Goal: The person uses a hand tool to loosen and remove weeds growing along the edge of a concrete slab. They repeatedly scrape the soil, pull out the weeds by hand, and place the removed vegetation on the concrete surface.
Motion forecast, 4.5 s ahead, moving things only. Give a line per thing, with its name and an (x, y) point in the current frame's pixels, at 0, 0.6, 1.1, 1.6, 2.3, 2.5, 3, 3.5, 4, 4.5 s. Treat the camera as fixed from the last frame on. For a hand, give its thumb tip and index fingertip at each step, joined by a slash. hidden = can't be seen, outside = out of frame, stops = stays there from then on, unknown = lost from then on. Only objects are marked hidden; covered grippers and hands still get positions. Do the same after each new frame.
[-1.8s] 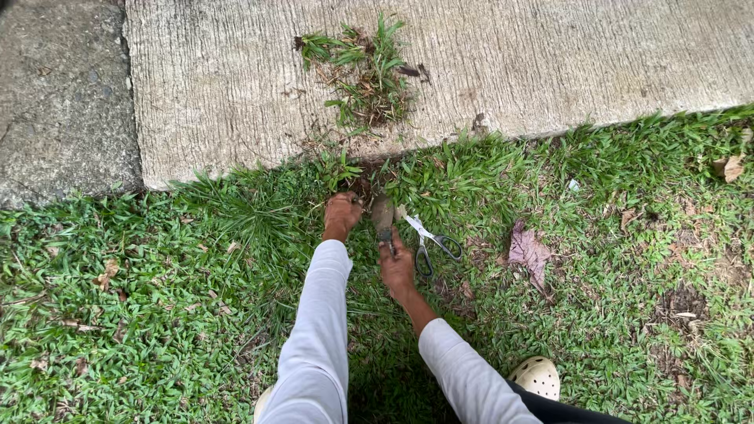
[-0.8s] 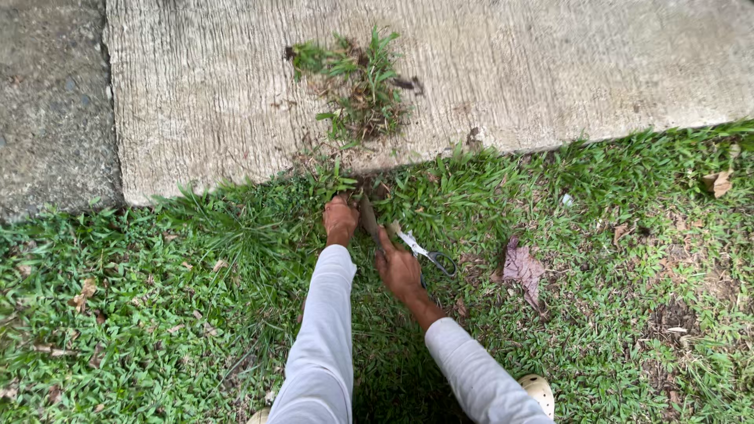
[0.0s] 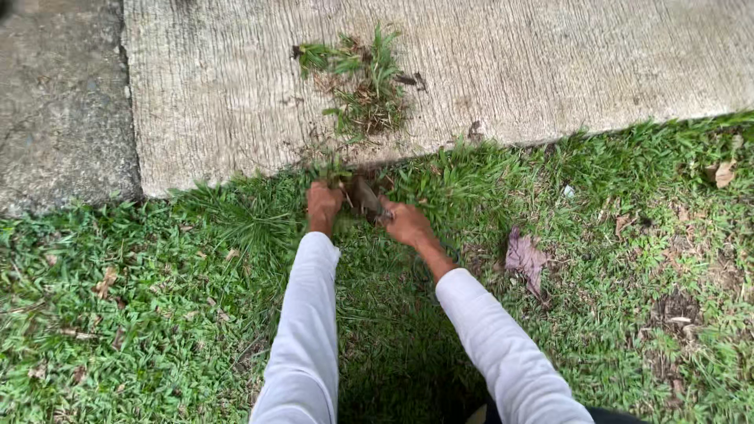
metal hand trowel: (371, 200) hidden hidden (413, 189) (406, 227) (408, 223) (407, 232) (404, 230) (405, 239) (414, 236)
grassy weed clump with roots: (330, 177) (419, 107) (418, 125) stops
left hand: (337, 188)/(334, 188) (410, 106)/(384, 83) (378, 213)/(371, 206) (359, 214)/(370, 196) (382, 218)/(370, 206) (388, 225)/(371, 206) (371, 216)/(366, 214) (379, 213)/(369, 219) (374, 214)/(372, 208) (374, 222)/(378, 210)
right hand: (379, 221)/(379, 198) (419, 236)/(419, 234) (419, 228)/(415, 223) (421, 213)/(423, 202) (412, 246)/(417, 230) (414, 248)/(422, 232) (410, 256)/(420, 239) (408, 258)/(416, 234) (407, 271)/(417, 246) (413, 265)/(427, 245)

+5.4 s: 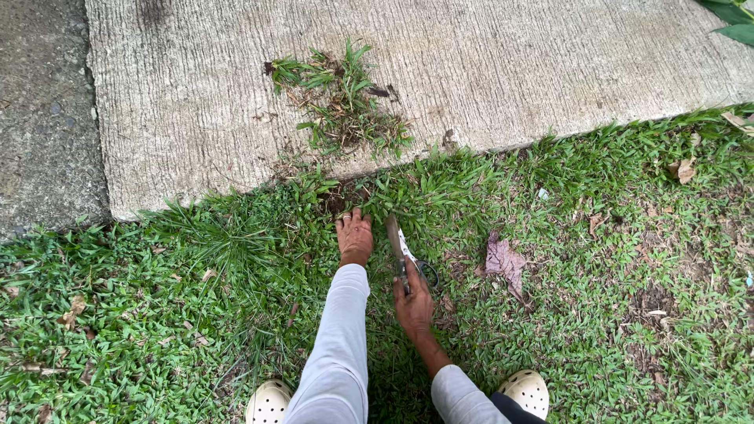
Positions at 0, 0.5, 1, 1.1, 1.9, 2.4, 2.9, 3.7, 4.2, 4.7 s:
metal hand trowel: (396, 245) (396, 228) (390, 236) (392, 236) (385, 242) (377, 234) (389, 238) (380, 235) (378, 234) (373, 231)
left hand: (363, 232)/(366, 219) (358, 220)/(352, 212) (358, 238)/(371, 223) (358, 232)/(374, 223) (365, 229)/(361, 215) (354, 220)/(359, 217) (372, 230)/(365, 212) (356, 221)/(359, 210) (354, 221)/(357, 210) (354, 219)/(352, 212)
right hand: (397, 278)/(410, 254) (401, 259)/(411, 237) (393, 263)/(404, 240) (396, 268)/(405, 248) (387, 264)/(397, 250) (380, 261)/(388, 239) (392, 262)/(402, 242) (381, 261)/(391, 241) (373, 252)/(373, 244) (374, 252)/(380, 241)

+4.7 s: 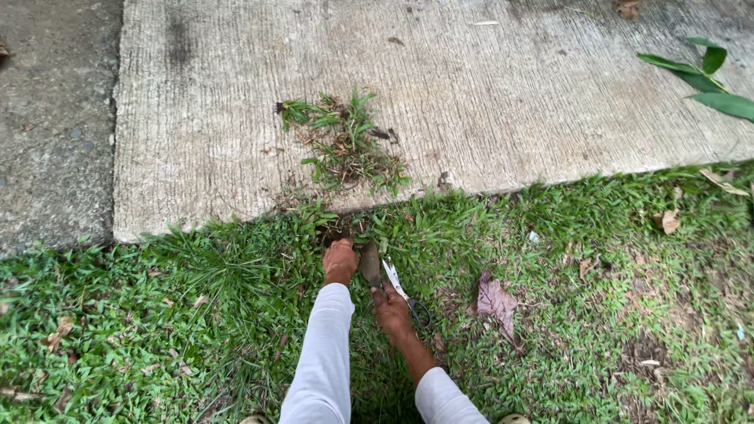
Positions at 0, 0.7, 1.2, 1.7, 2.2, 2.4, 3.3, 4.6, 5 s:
metal hand trowel: (371, 267) (371, 268) (372, 267) (380, 261) (381, 262) (383, 268) (376, 269) (412, 269) (413, 259)
small pale leaf scrap: (386, 247) (386, 247) (386, 247) (386, 247) (386, 247) hidden hidden hidden (401, 233)
left hand: (352, 256)/(351, 248) (353, 257)/(347, 243) (357, 258)/(351, 243) (353, 254)/(343, 242) (326, 233)/(324, 222) (352, 240)/(356, 232) (349, 254)/(346, 248) (361, 244)/(358, 248) (367, 252)/(364, 231)
right hand: (372, 289)/(378, 278) (378, 293)/(383, 270) (375, 290)/(382, 276) (392, 288)/(397, 274) (378, 286)/(382, 285) (386, 292)/(389, 286) (378, 295)/(378, 296) (416, 301)/(425, 289) (414, 288)/(420, 285)

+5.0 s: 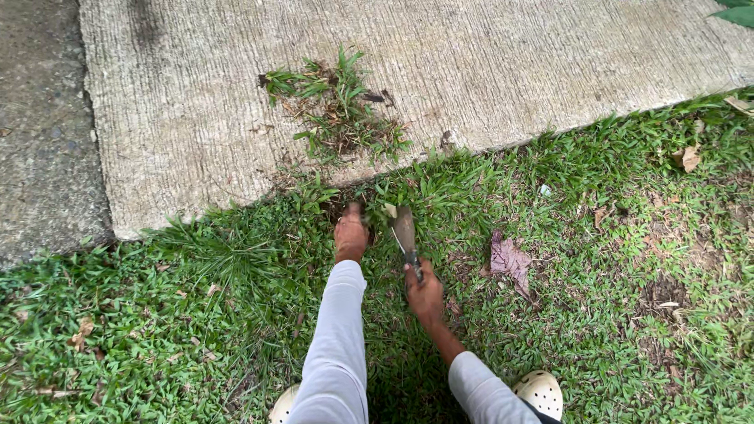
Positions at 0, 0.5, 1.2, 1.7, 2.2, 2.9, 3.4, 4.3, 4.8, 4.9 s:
metal hand trowel: (405, 234) (431, 208) (401, 235) (382, 244) (398, 227) (390, 221) (382, 223) stops
small green weed tuft: hidden hidden hidden hidden (365, 200) (365, 200) (363, 201) (360, 200) (331, 176) (329, 168)
small pale leaf scrap: (390, 210) (407, 221) (429, 235) stops
left hand: (360, 228)/(356, 208) (367, 223)/(377, 205) (368, 218)/(374, 200) (359, 210)/(365, 205) (365, 207)/(363, 190) (359, 211)/(356, 194) (363, 211)/(357, 195) (358, 213)/(355, 197) (334, 189)/(334, 178) (335, 178)/(336, 172)
right hand: (407, 264)/(415, 259) (426, 240)/(433, 235) (397, 264)/(401, 258) (378, 273)/(388, 268) (397, 258)/(408, 250) (395, 249)/(406, 238) (376, 247)/(377, 246) (373, 252)/(380, 248) (378, 248)/(380, 247) (377, 246)/(379, 245)

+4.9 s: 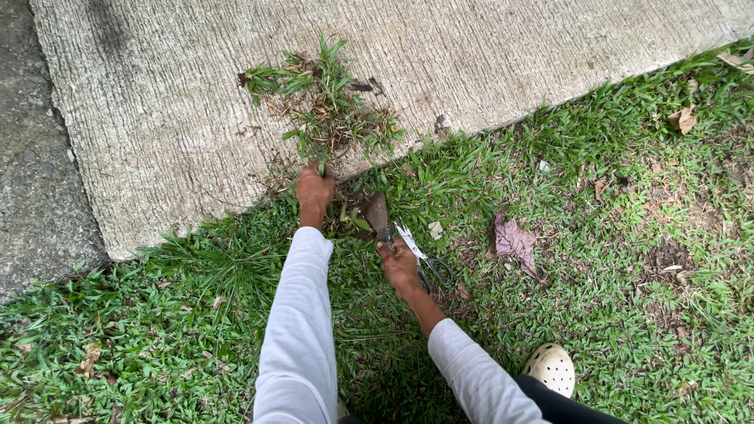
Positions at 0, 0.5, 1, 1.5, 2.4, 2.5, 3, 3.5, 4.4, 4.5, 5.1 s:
metal hand trowel: (378, 219) (390, 215) (402, 207) (396, 205) (416, 225) (417, 238) (435, 213) (411, 233) (403, 240) (402, 239) (393, 228)
black-handled scissors: (418, 254) (418, 254) (418, 254) (418, 254) (418, 254) (418, 257) (461, 243) (467, 229) stops
small green weed tuft: (322, 167) (333, 127) stops
left hand: (328, 176)/(329, 170) (359, 173)/(356, 177) (356, 196)/(356, 187) (355, 210)/(351, 204) (380, 204)/(364, 214) (375, 217)/(360, 221) (388, 242)/(370, 212) (380, 243)/(373, 226) (372, 232)/(361, 226) (368, 226)/(360, 229) (368, 220)/(363, 217)
right hand: (378, 243)/(380, 241) (393, 240)/(394, 236) (398, 243)/(402, 236) (395, 237)/(403, 226) (410, 264)/(426, 244) (407, 268)/(426, 247) (453, 246)/(466, 233) (422, 256)/(432, 246) (413, 267)/(419, 267) (412, 265)/(419, 265) (398, 253)/(400, 252)

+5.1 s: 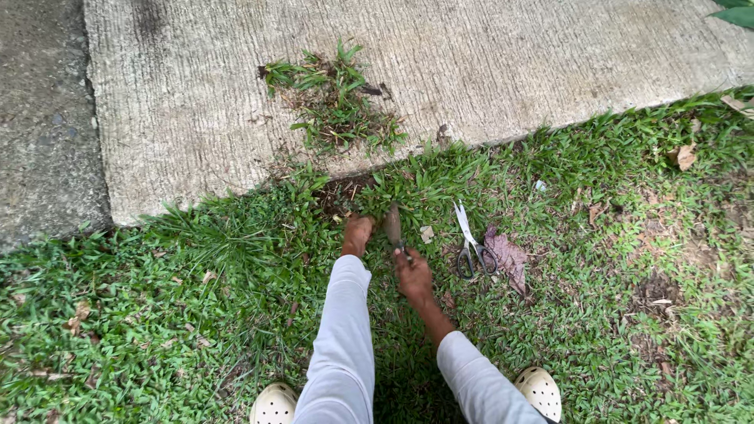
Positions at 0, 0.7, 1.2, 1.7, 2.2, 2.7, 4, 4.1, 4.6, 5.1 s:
metal hand trowel: (395, 230) (383, 241) (376, 227) (369, 233) (368, 237) (366, 231) (405, 243) (407, 243) (417, 244) (418, 246)
left hand: (372, 221)/(368, 218) (357, 208)/(348, 202) (358, 216)/(343, 212) (354, 213)/(342, 207) (349, 211)/(339, 206) (337, 198)/(328, 197) (379, 237)/(378, 217) (380, 243)/(384, 233) (389, 234)/(380, 219) (392, 224)/(382, 226)
right hand: (397, 253)/(399, 254) (381, 268)/(382, 263) (374, 247)/(371, 248) (370, 252)/(371, 254) (368, 262)/(367, 264) (369, 250)/(369, 257) (406, 272)/(412, 269) (407, 272)/(415, 269) (418, 273)/(426, 268) (416, 275)/(422, 271)

